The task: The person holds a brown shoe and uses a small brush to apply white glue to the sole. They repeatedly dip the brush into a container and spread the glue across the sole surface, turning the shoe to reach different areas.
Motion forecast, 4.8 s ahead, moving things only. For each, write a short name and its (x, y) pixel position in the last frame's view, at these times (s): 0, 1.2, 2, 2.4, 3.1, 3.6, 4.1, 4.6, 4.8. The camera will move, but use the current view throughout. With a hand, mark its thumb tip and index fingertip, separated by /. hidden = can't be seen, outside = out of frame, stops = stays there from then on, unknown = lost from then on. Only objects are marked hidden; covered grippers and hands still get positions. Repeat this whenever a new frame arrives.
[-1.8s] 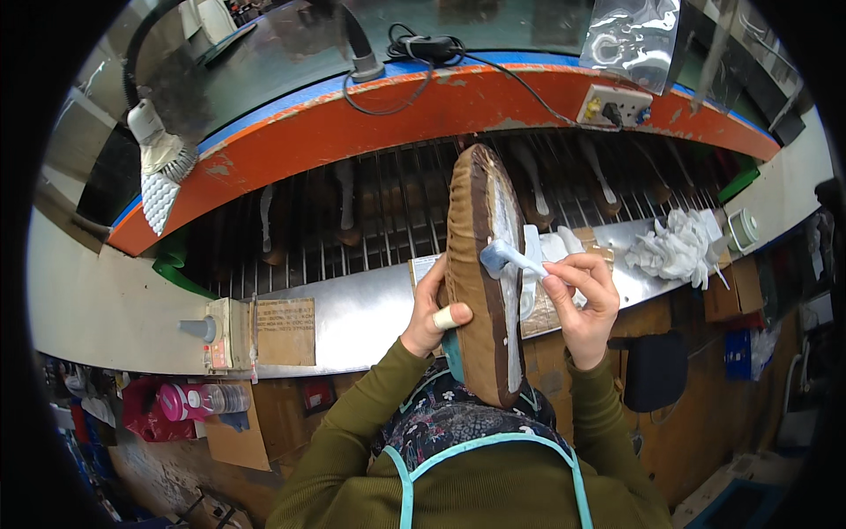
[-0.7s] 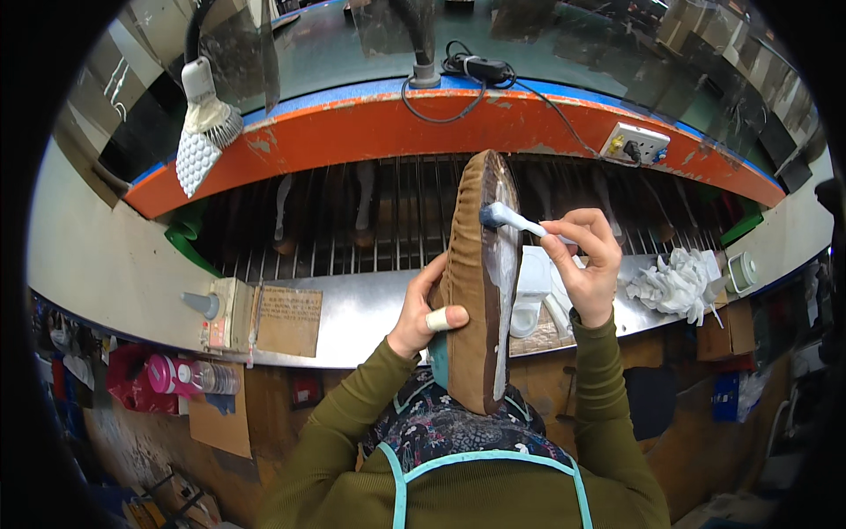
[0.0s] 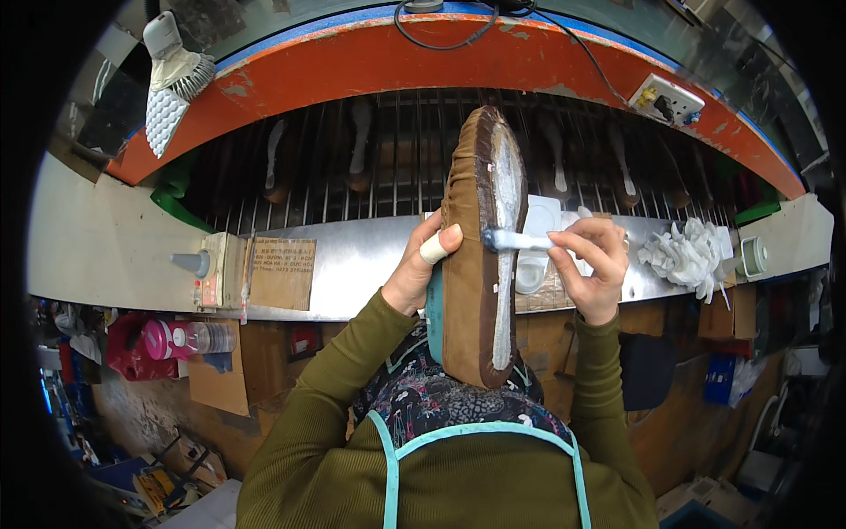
brown shoe: (481, 247) (454, 253) (450, 261) (452, 256) (454, 241) (456, 242) (459, 256) (453, 285) (463, 302)
small white glue brush: (526, 241) (510, 273) (502, 216) (506, 248) (500, 304) (505, 312) (509, 286) (485, 275) (472, 273)
left hand: (457, 229)/(478, 206) (426, 226)/(451, 206) (435, 253)/(449, 213) (439, 248)/(450, 207) (439, 211)/(454, 194) (444, 191)/(464, 197) (455, 195)/(486, 219) (467, 312)/(498, 291) (458, 326)/(495, 316)
right hand: (549, 248)/(555, 234) (524, 288)/(524, 277) (522, 241)/(530, 229) (525, 266)/(529, 253) (518, 314)/(523, 302) (524, 322)/(529, 309) (532, 291)/(534, 275) (504, 265)/(501, 248) (487, 263)/(482, 244)

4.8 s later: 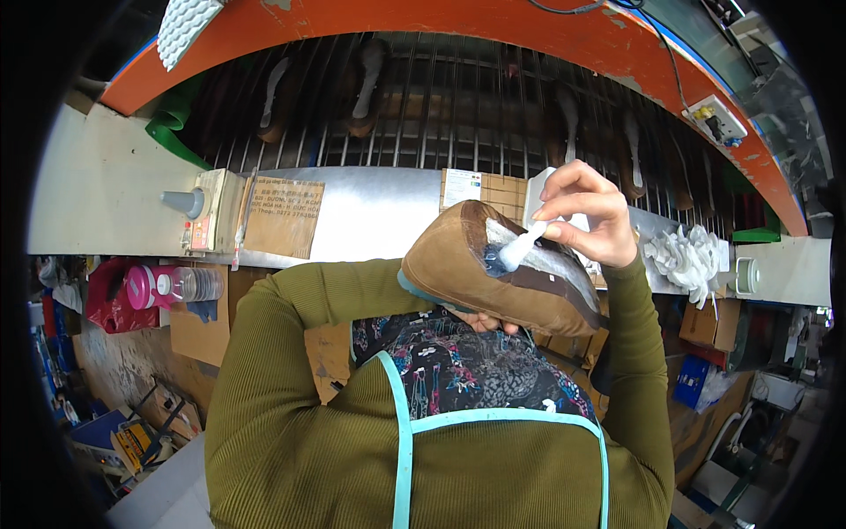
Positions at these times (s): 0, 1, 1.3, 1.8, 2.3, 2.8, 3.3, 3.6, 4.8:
brown shoe: (500, 270) (434, 205) (426, 177) (489, 216) (480, 214) (444, 205) (472, 218) (449, 201) (430, 226)
small white glue brush: (524, 243) (568, 272) (570, 262) (572, 216) (550, 189) (450, 299) (540, 218) (568, 278) (580, 270)
left hand: (496, 295)/(527, 288) (437, 177)/(460, 179) (399, 153)/(434, 153) (463, 178)/(492, 190) (451, 164)/(492, 173) (411, 162)/(456, 177) (442, 177)/(477, 183) (421, 173)/(451, 174) (388, 217)/(408, 201)
right hand: (540, 235)/(538, 215) (573, 284)/(576, 283) (561, 271)/(563, 271) (574, 239)/(574, 234) (558, 218)/(568, 206) (467, 307)/(472, 293) (544, 243)/(553, 233) (565, 296)/(569, 294) (599, 203)/(594, 206)

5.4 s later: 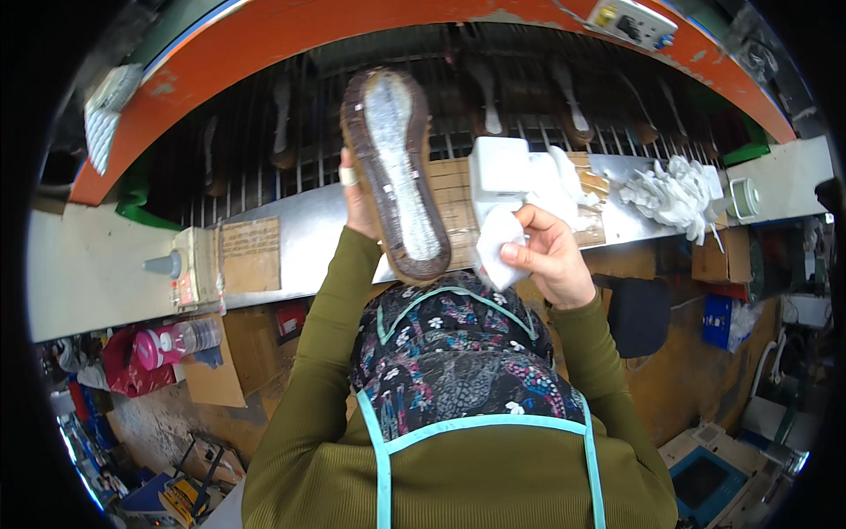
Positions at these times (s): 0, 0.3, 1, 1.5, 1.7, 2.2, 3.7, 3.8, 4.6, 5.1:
brown shoe: (395, 176) (379, 183) (351, 194) (368, 189) (376, 184) (394, 187) (371, 210) (371, 212) (436, 185) (418, 183)
small white glue brush: (537, 236) (537, 236) (537, 236) (537, 236) (537, 236) (537, 236) (523, 232) (523, 233) (474, 147) (439, 152)
white sole filler pad: (500, 246) (400, 204) (348, 171) (364, 163) (379, 165) (390, 153) (365, 182) (365, 183) (441, 168) (424, 165)
left hand: (335, 151)/(393, 134) (319, 160)/(386, 133) (294, 184)/(344, 150) (312, 174)/(364, 148) (320, 171)/(370, 147) (343, 158)/(401, 147) (361, 208)/(391, 194) (355, 208)/(386, 194) (378, 160)/(437, 154) (360, 166)/(417, 160)
right hand: (506, 247)/(508, 230) (392, 170)/(401, 155) (333, 131)/(348, 127) (354, 127)/(372, 119) (370, 111)/(401, 86) (413, 221)/(392, 217) (531, 239)/(532, 237) (531, 237)/(531, 236) (504, 164)/(509, 148) (464, 167)/(468, 155)

